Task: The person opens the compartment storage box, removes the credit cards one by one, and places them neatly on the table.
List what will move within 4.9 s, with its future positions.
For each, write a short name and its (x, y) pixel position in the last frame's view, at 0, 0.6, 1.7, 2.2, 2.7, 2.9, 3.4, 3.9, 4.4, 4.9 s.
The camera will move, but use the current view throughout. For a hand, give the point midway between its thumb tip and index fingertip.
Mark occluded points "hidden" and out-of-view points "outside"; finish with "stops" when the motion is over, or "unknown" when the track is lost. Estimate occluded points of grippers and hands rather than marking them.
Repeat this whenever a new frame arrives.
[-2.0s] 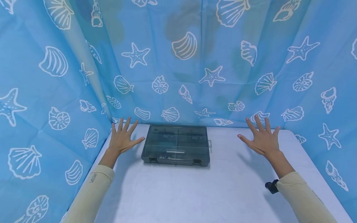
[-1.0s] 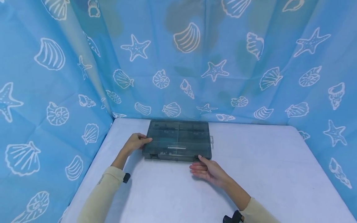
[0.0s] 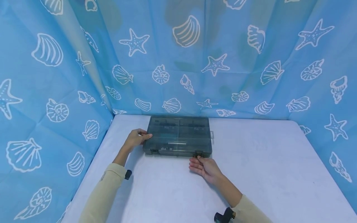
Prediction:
translucent gray compartment box: (178, 137) (178, 137) (179, 137) (179, 137) (179, 146) (178, 147) (181, 144) stops
left hand: (153, 133) (153, 133) (153, 132) (153, 130) (151, 139) (148, 131) (150, 101) (154, 98) (152, 118) (152, 136)
right hand: (197, 155) (160, 151) (159, 154) (210, 138) (213, 149) (217, 142) (221, 100) (220, 96) (207, 114) (201, 128)

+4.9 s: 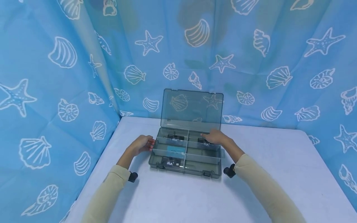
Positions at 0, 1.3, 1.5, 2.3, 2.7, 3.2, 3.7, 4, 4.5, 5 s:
black VIP card: (204, 142) (197, 139) (197, 138) (197, 136) (201, 133) (199, 136) (198, 133) (207, 129) (231, 128) (232, 137)
right hand: (207, 133) (205, 136) (205, 136) (204, 134) (204, 131) (201, 136) (207, 132) (216, 127) (239, 125) (240, 134)

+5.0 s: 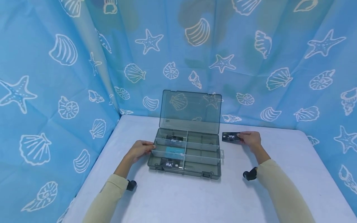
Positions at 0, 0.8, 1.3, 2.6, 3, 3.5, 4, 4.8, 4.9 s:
black VIP card: (175, 139) (175, 139) (175, 139) (167, 137) (166, 137) (166, 135) (173, 123) (185, 125) (192, 124)
right hand: (240, 134) (235, 129) (185, 129) (173, 127) (174, 135) (173, 132) (179, 127) (192, 122) (198, 123)

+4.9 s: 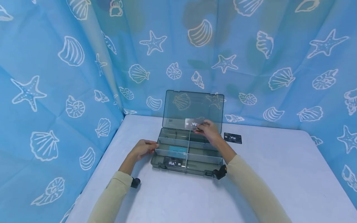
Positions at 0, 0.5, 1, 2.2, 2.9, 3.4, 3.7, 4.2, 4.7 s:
black VIP card: (195, 124) (228, 133) (235, 148) stops
teal VIP card: (178, 151) (178, 151) (178, 151) (178, 151) (178, 151) (171, 150) (171, 148) (171, 148) (183, 143)
right hand: (200, 123) (236, 130) (243, 145) (241, 146) (187, 137) (174, 144) (175, 144) (171, 145) (195, 141)

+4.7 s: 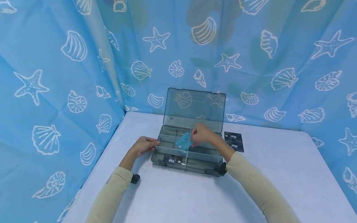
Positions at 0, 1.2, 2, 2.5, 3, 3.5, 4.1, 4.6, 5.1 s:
teal VIP card: (184, 141) (239, 151) (237, 158) stops
black VIP card: (173, 160) (173, 160) (173, 160) (173, 160) (173, 160) (173, 160) (165, 158) (162, 158) (161, 159)
right hand: (196, 140) (248, 148) (245, 157) (245, 156) (218, 140) (178, 149) (171, 148) (176, 147) (171, 152)

